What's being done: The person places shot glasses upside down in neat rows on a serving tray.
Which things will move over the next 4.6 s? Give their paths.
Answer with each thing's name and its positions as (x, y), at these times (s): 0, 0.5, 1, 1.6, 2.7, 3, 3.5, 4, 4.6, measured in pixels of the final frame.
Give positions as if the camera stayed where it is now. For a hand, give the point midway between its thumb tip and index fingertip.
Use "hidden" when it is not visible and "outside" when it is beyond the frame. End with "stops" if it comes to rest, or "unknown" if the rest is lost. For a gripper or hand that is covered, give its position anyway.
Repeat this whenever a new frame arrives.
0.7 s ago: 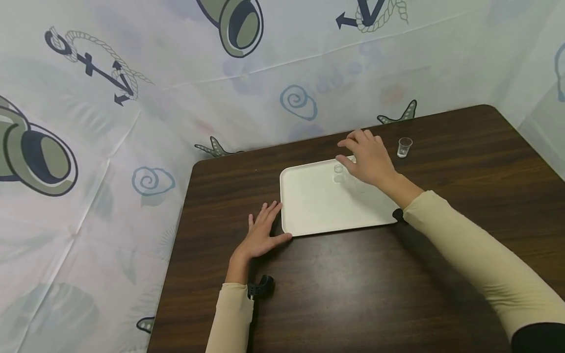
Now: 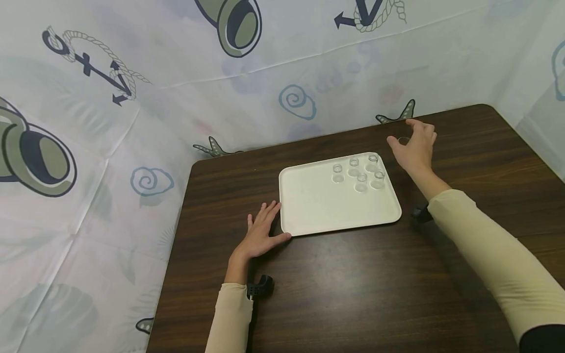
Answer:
clear shot glass: (403, 145) (402, 146) (402, 147) (403, 148) (369, 146) (350, 170) hidden hidden hidden
right hand: (391, 128) (396, 143) (397, 146) (396, 147) (360, 147) (342, 169) (338, 184) (341, 187) (334, 190)

